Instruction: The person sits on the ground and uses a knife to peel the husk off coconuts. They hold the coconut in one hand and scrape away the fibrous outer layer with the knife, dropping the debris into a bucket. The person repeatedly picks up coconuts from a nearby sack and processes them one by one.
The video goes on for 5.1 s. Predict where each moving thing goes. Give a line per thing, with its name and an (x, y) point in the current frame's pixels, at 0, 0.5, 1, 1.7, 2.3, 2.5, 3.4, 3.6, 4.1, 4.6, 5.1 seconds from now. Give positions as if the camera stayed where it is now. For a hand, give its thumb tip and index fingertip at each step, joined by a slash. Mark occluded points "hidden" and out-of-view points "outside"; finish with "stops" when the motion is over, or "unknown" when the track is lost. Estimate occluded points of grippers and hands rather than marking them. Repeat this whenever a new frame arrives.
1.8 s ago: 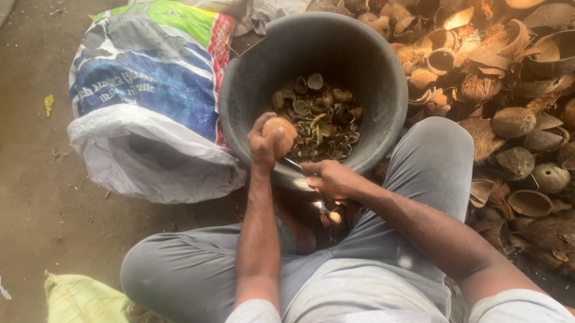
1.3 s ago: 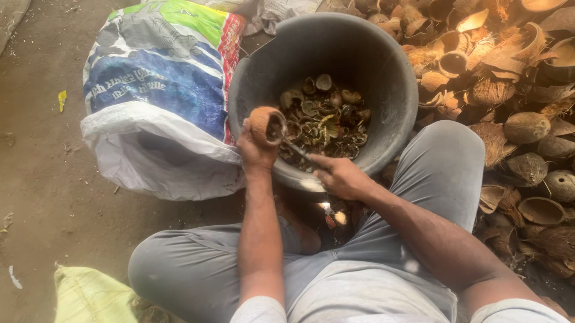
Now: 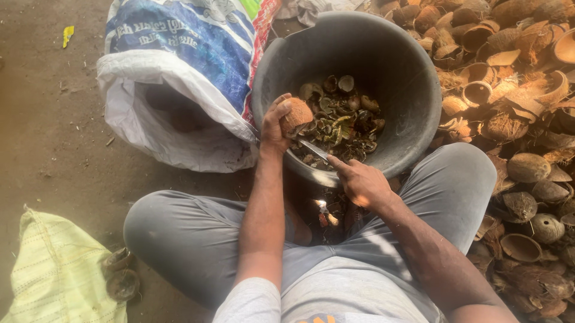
small brown coconut shell: (296, 117) (298, 116) (295, 116) (305, 124) (308, 121) (303, 122) (301, 121) (306, 116) (297, 117) stops
left hand: (289, 104)/(291, 94) (293, 105)/(295, 93) (289, 107)/(291, 94) (306, 117)/(306, 101) (305, 108)/(303, 97) (292, 109)/(292, 104) (288, 107)/(297, 101) (299, 108)/(294, 98) (281, 106)/(293, 99) stops
right hand: (339, 174)/(330, 153) (341, 175)/(330, 155) (344, 176)/(331, 153) (339, 181)/(330, 159) (330, 175)/(323, 152) (322, 163)/(317, 137) (329, 178)/(321, 161) (331, 172)/(326, 154) (331, 169)/(326, 149) (337, 175)/(329, 156) (336, 178)/(330, 160)

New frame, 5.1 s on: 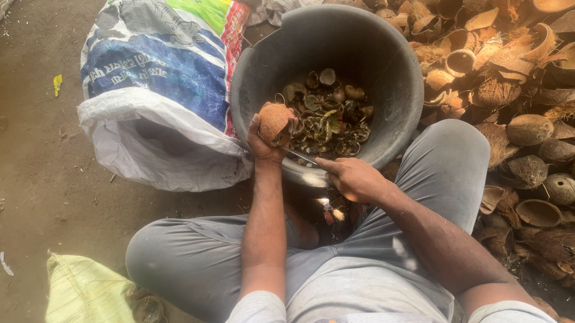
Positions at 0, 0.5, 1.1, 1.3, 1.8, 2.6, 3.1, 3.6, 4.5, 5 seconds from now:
left hand: (256, 115)/(271, 103) (269, 116)/(281, 106) (262, 114)/(271, 109) (253, 112)/(260, 97) (269, 113)/(278, 102) (267, 117)/(274, 107) (261, 121)/(271, 101) (254, 124)/(266, 101) (264, 122)/(280, 105) (266, 121)/(270, 106)
right hand: (327, 175)/(318, 158) (327, 178)/(318, 162) (310, 178)/(301, 166) (328, 170)/(320, 148) (333, 177)/(320, 153) (311, 163)/(303, 139) (325, 177)/(320, 155) (344, 181)/(323, 154) (333, 176)/(319, 158) (313, 169)/(306, 151)

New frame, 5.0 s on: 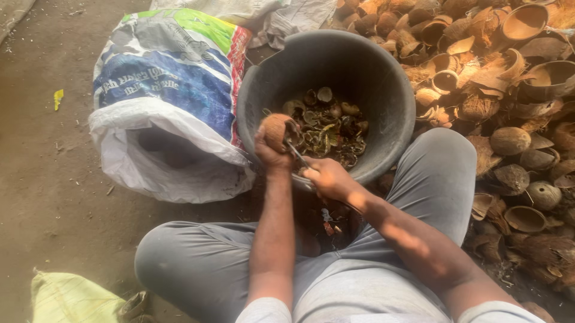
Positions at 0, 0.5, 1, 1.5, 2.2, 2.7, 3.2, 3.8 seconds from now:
small brown coconut shell: (279, 132) (285, 130) (267, 121) (282, 131) (283, 133) (278, 129) (279, 129) (287, 133)
steel knife: (299, 157) (298, 163) (300, 151) (306, 160) (304, 151) (303, 159) (311, 149) (310, 154)
left hand: (264, 126)/(267, 113) (284, 120)/(271, 112) (249, 116)/(253, 105) (272, 119)/(272, 110) (265, 122)/(273, 123) (263, 119)/(275, 111) (264, 115)/(274, 113) (275, 118)/(282, 115)
right hand: (308, 172)/(301, 156) (300, 174)/(299, 157) (309, 171)/(308, 153) (331, 174)/(319, 159) (320, 171)/(312, 147) (317, 175)/(312, 159) (333, 167)/(319, 143) (325, 169)/(321, 150)

